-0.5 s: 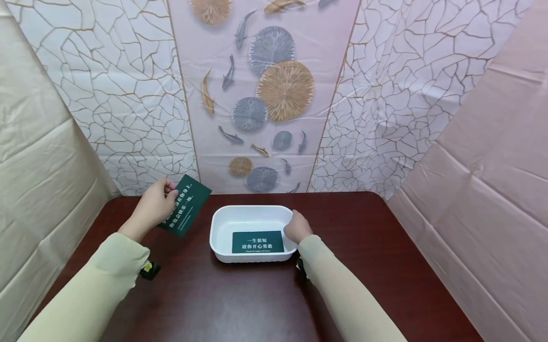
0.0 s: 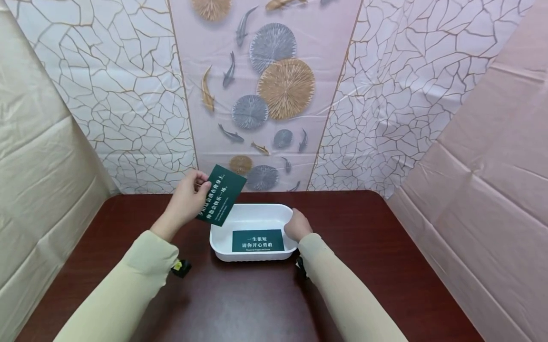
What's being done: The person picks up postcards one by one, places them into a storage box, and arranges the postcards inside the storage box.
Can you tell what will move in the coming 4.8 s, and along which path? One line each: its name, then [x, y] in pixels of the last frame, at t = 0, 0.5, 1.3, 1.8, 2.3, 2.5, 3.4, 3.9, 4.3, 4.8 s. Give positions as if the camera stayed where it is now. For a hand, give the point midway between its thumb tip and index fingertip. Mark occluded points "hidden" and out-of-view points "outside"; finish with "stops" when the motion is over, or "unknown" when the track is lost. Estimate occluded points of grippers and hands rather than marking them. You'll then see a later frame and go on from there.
dark green postcard with white text: [220, 195] [239, 209] [246, 224] [251, 228] [252, 231] [252, 232] [255, 236] [256, 238] stops
left hand: [215, 182] [239, 195] [254, 211] [257, 215] [257, 220] [256, 221] [258, 227] [258, 229] [260, 232] [260, 235]

